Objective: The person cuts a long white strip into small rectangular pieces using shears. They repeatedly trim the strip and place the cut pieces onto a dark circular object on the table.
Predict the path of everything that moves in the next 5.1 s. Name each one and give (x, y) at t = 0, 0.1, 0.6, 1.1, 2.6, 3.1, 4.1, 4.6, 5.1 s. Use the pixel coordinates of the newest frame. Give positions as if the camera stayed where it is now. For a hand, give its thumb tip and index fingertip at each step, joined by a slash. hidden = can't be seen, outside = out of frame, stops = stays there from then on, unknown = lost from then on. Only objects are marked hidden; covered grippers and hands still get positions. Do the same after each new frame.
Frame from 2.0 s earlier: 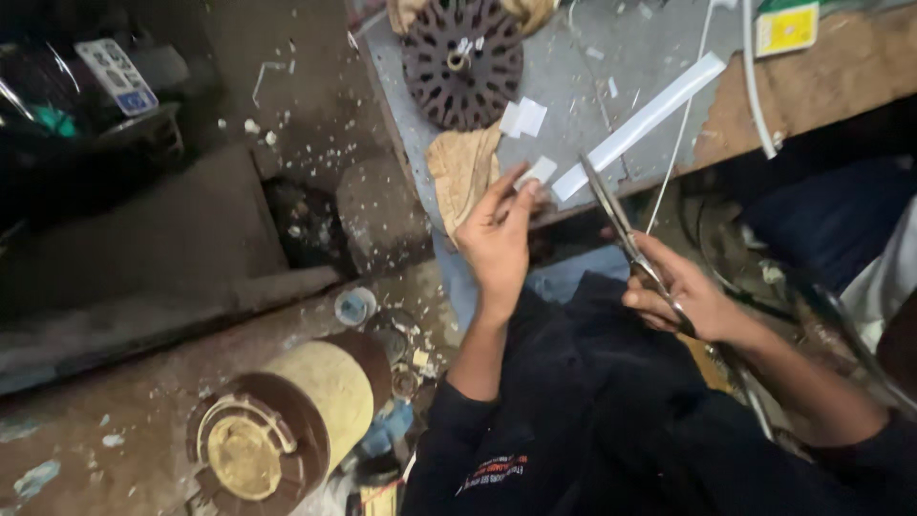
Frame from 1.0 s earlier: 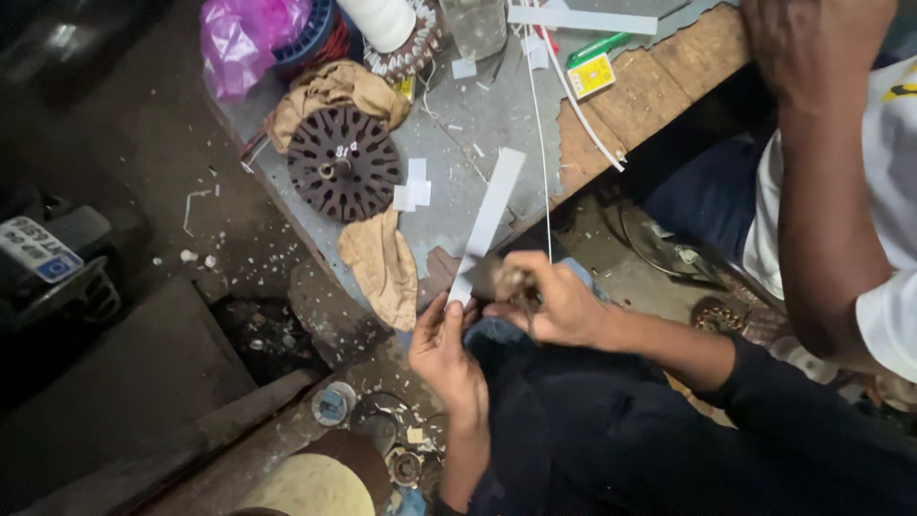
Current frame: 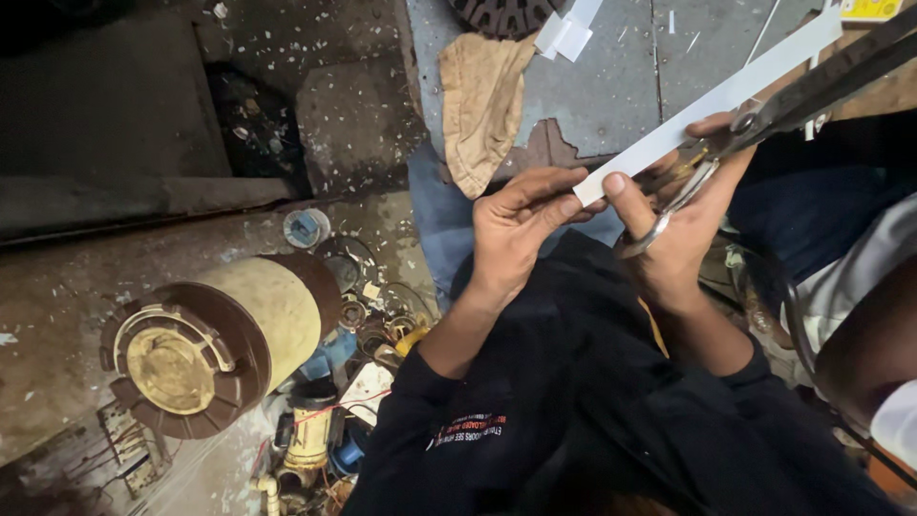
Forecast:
large metal shears: (752, 126) (753, 127) (730, 135) (637, 259) (721, 117) (594, 169) (761, 149) (750, 143) (745, 151)
long white strip: (709, 107) (710, 109) (701, 106) (673, 94) (745, 65) (652, 108) (699, 148) stops
small white template piece: (592, 188) (592, 189) (580, 181) (566, 156) (578, 117) (585, 141) (602, 191) (599, 195) (593, 189)
left hand: (571, 202)/(577, 174) (571, 202)/(579, 176) (581, 197)/(572, 153) (560, 162)/(556, 141) (566, 127)/(568, 100) (565, 193)/(571, 186) (579, 202)/(590, 175) (575, 204)/(585, 182) (589, 211)/(574, 150)
right hand: (612, 175)/(695, 135) (613, 175)/(695, 135) (602, 176)/(681, 140) (621, 321)/(636, 231) (685, 174)/(770, 83) (605, 233)/(641, 145) (624, 181)/(719, 147) (615, 182)/(712, 140) (611, 181)/(706, 149)

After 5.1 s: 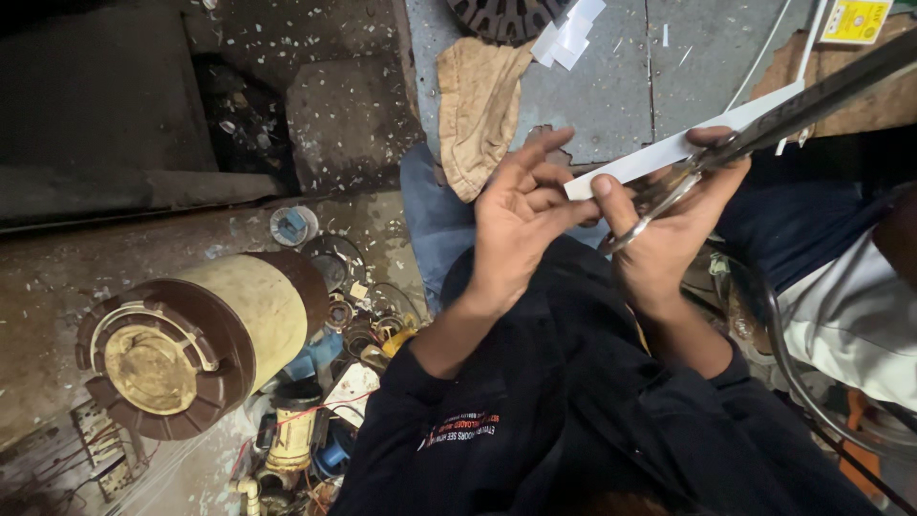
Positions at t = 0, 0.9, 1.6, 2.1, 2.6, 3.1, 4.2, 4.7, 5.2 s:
large metal shears: (728, 149) (607, 231) (630, 215) (649, 115) (591, 161) (616, 192) (757, 151) (760, 154) (759, 161)
long white strip: (685, 142) (643, 121) (671, 86) (671, 86) (591, 119) (572, 140) (678, 150) stops
small white template piece: (580, 188) (580, 156) (569, 128) (570, 189) (545, 178) (538, 184) (604, 198) stops
left hand: (577, 209)/(562, 148) (568, 161)/(566, 141) (569, 137)/(565, 111) (557, 192)/(557, 174) (534, 191)/(534, 178) (529, 191)/(523, 171) (583, 208)/(591, 185) (585, 207)/(596, 176) (601, 213)/(604, 173)
right hand: (598, 180)/(690, 148) (616, 289)/(591, 213) (612, 266)/(617, 194) (627, 176)/(698, 89) (581, 214)/(624, 133) (587, 221)/(636, 153) (619, 192)/(709, 150) (625, 194)/(715, 147) (622, 190)/(718, 154)

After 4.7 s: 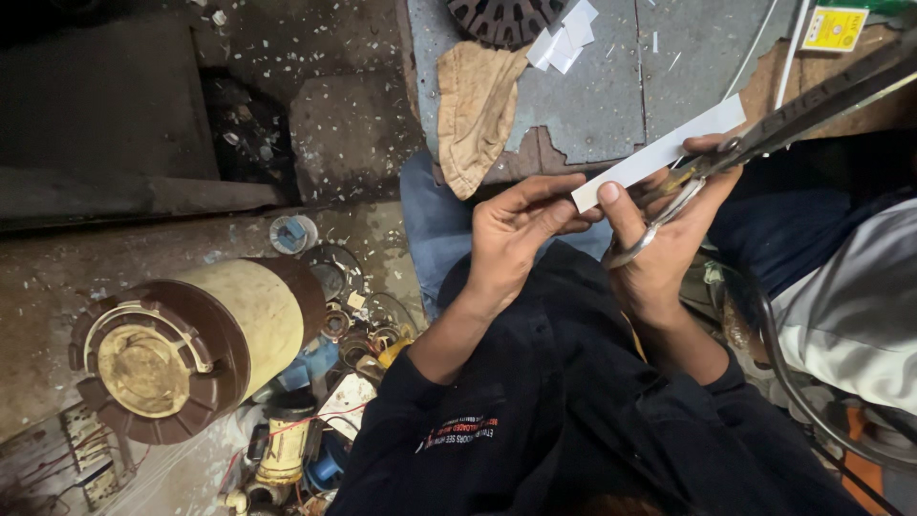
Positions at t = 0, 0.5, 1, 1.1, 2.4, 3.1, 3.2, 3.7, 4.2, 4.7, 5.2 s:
large metal shears: (731, 153) (731, 161) (731, 161) (732, 160) (600, 233) (665, 215) (721, 134) (536, 185) (651, 215) (696, 221) (699, 190)
long white strip: (659, 155) (660, 154) (661, 157) (660, 155) (639, 131) (682, 82) (682, 82) (571, 142) (547, 167) (632, 214) (622, 201)
small white template piece: (589, 196) (587, 193) (586, 193) (586, 193) (570, 166) (572, 116) (566, 127) (544, 166) (524, 199) (551, 212) (581, 227)
left hand: (567, 205)/(578, 176) (582, 210)/(585, 173) (566, 195)/(585, 175) (555, 192)/(581, 174) (565, 172)/(563, 154) (564, 131)/(561, 104) (552, 116)/(557, 85) (513, 213)/(518, 198) (520, 209)/(506, 184) (570, 246)/(570, 228) (557, 239)/(570, 212)
right hand: (605, 192)/(689, 148) (603, 190)/(693, 156) (603, 189)/(693, 157) (600, 187)/(689, 157) (606, 291)/(588, 222) (635, 243)/(655, 168) (668, 191)/(745, 106) (586, 225)/(571, 153) (601, 220)/(641, 176) (603, 241)/(681, 216) (596, 219)/(667, 182)

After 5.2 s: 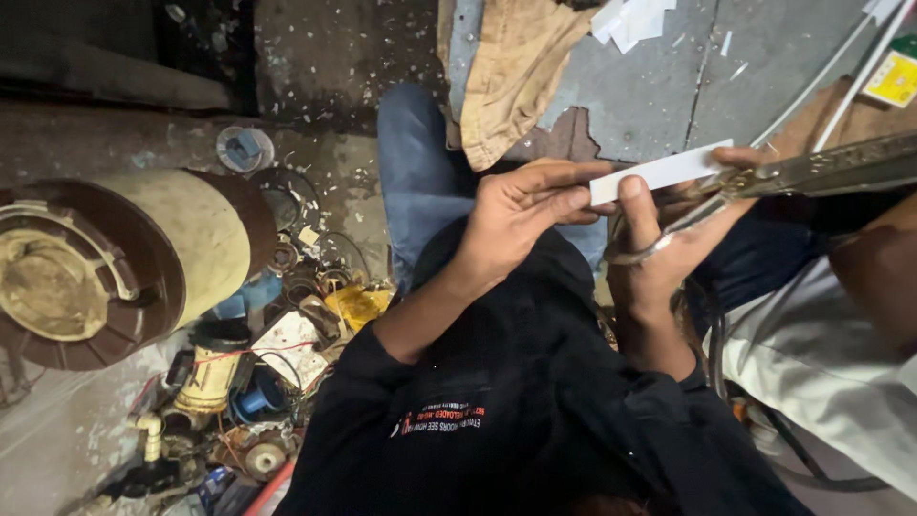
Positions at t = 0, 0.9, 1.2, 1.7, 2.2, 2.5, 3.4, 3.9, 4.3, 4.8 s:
large metal shears: (752, 182) (767, 186) (763, 183) (768, 184) (776, 176) (696, 223) (631, 234) (625, 244) (616, 239) (614, 228)
long white strip: (662, 172) (677, 178) (676, 177) (679, 179) (686, 168) (658, 205) (609, 169) (843, 114) (807, 126) outside
small white template piece: (608, 189) (615, 195) (614, 195) (616, 195) (621, 184) hidden hidden (626, 152) (614, 149) (621, 133)
left hand: (578, 195)/(601, 168) (589, 200)/(608, 171) (589, 200)/(607, 169) (590, 202)/(610, 171) (590, 202)/(607, 153) (617, 198)/(620, 182) (571, 136)/(579, 114) (612, 156)/(617, 132) (608, 150)/(613, 127) (619, 130)/(624, 112)
right hand: (628, 184)/(716, 164) (639, 183)/(736, 158) (638, 181)/(733, 157) (640, 185)/(738, 158) (642, 183)/(744, 159) (635, 183)/(730, 167) (599, 299)/(624, 222) (619, 304)/(615, 214) (586, 282)/(602, 219) (590, 263)/(610, 195)

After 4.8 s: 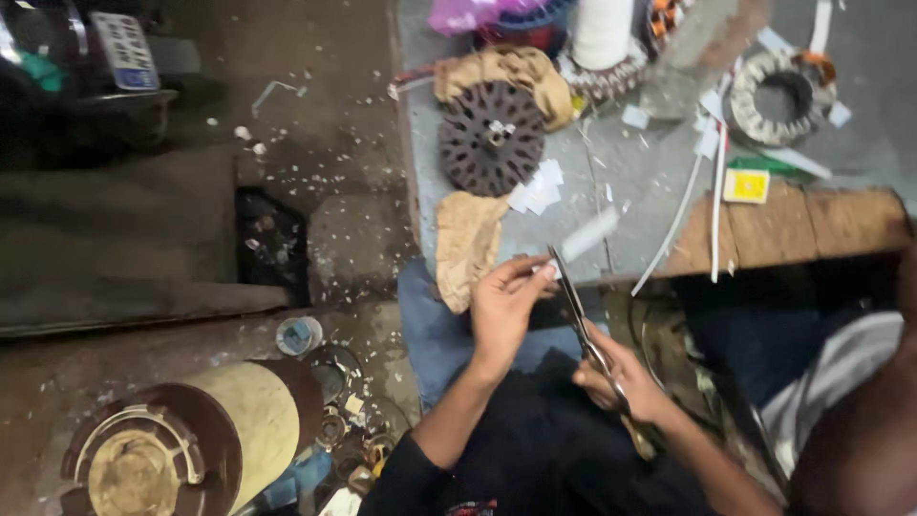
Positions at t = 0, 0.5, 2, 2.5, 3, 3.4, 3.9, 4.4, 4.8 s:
large metal shears: (587, 341) (673, 287) (677, 311) (669, 305) (666, 297) (667, 301) (676, 294) (697, 280) (702, 277)
long white strip: (589, 234) (589, 234) (592, 336) (611, 317) (635, 299) (647, 299) (648, 294) (612, 292) (616, 294)
small white template piece: (550, 269) hidden hidden (589, 306) (586, 299) (592, 301) stops
left hand: (547, 268)/(548, 256) (554, 250)/(555, 231) (578, 316)/(577, 305) (575, 310)/(576, 301) (580, 306)/(580, 290) (581, 305)/(580, 292) (586, 306)/(586, 291) (574, 308)/(586, 287) (578, 311)/(590, 290)
right hand: (576, 375)/(577, 316) (631, 317)/(675, 269) (596, 315)/(656, 289) (600, 309)/(662, 286) (601, 302)/(670, 279) (604, 304)/(671, 278) (608, 303)/(673, 277) (610, 295)/(676, 271) (612, 298)/(677, 268)

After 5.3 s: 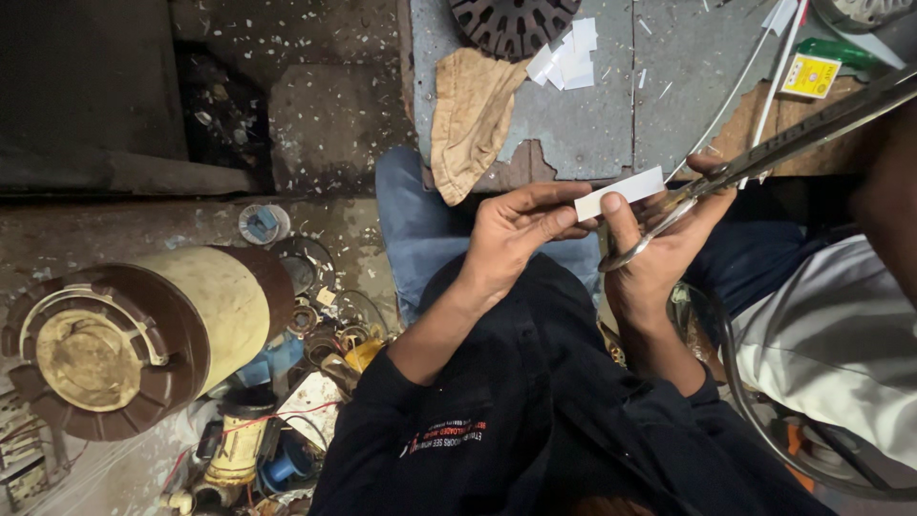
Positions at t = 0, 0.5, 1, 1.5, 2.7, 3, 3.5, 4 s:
large metal shears: (716, 179) (690, 157) (592, 267) (579, 263) (661, 58) (672, 84) (668, 119) (679, 173)
long white strip: (619, 193) (577, 169) (577, 168) (577, 169) (644, 82) (641, 117) (616, 176) (591, 190)
small white template piece: (590, 205) (552, 178) (564, 173) (555, 177) (560, 221) (580, 240) (606, 223) (577, 193)
left hand: (567, 211)/(585, 186) (553, 183)/(552, 158) (549, 180)/(548, 162) (548, 181)/(548, 166) (549, 219)/(555, 208) (568, 238)/(573, 228) (585, 231)/(592, 213) (565, 199)/(564, 181)
right hand: (609, 197)/(692, 166) (602, 205)/(683, 151) (591, 319)/(586, 244) (564, 307)/(561, 235) (677, 128)/(697, 51) (677, 111)/(704, 69) (645, 176)/(682, 124) (591, 210)/(653, 173)

